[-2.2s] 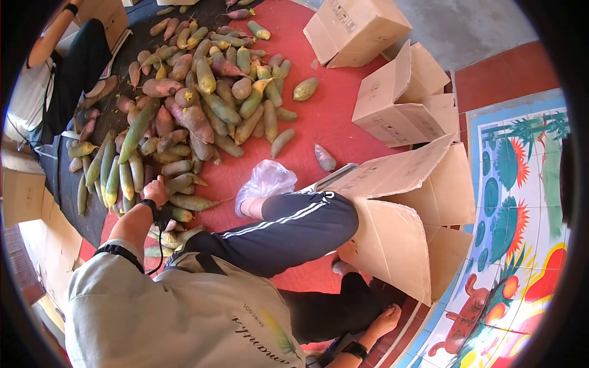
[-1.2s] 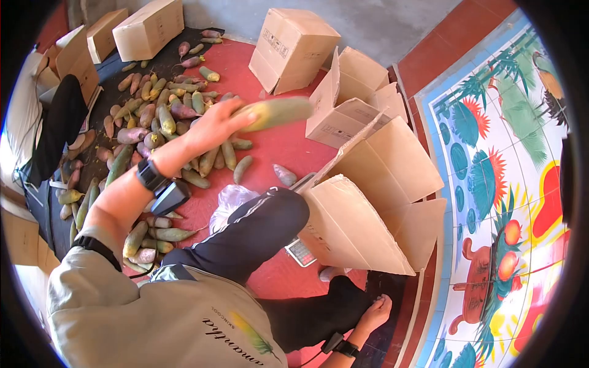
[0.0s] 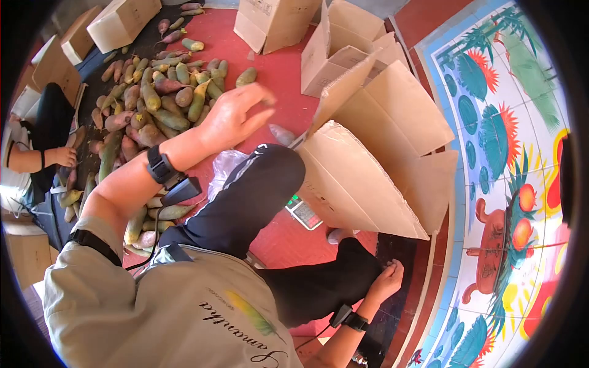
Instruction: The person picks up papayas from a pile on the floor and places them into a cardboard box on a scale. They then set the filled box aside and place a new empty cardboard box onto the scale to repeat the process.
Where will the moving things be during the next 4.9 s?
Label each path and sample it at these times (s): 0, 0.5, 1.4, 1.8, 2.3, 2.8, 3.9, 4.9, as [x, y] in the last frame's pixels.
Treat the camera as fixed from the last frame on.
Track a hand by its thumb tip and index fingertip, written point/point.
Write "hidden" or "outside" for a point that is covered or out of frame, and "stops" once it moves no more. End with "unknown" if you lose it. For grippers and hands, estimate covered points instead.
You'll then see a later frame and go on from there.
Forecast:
thick green papaya with yellow tip: [134, 225] hidden hidden hidden [149, 197] [171, 189] [292, 37] hidden
left hand: [267, 115]/[270, 104] [160, 185]/[159, 182] [143, 221]/[137, 205] [149, 222]/[141, 208] [157, 197]/[149, 181] [176, 199]/[173, 184] [225, 46]/[230, 36] [371, 150]/[374, 142]

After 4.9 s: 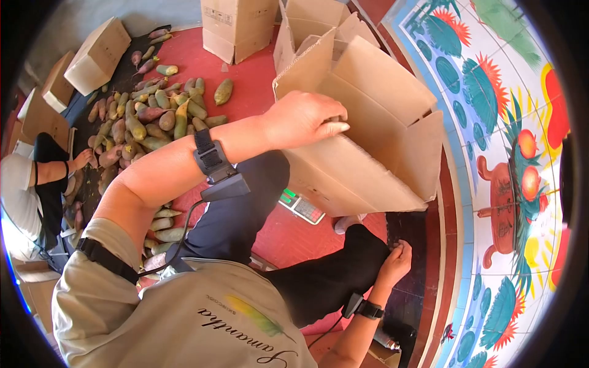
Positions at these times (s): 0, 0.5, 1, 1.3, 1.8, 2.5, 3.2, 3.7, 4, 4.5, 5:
green papaya with long stem: [171, 235] [171, 235] [171, 235] [184, 232] [186, 232] [174, 218] [255, 36] [334, 121] [335, 126] hidden hidden
left hand: [338, 128]/[340, 119] [220, 122]/[223, 111] [171, 226]/[170, 225] [184, 238]/[186, 233] [188, 239]/[192, 232] [178, 209]/[174, 207] [203, 38]/[214, 16] [330, 121]/[333, 114] [328, 125]/[333, 118] [278, 130]/[294, 115] [187, 167]/[192, 161]

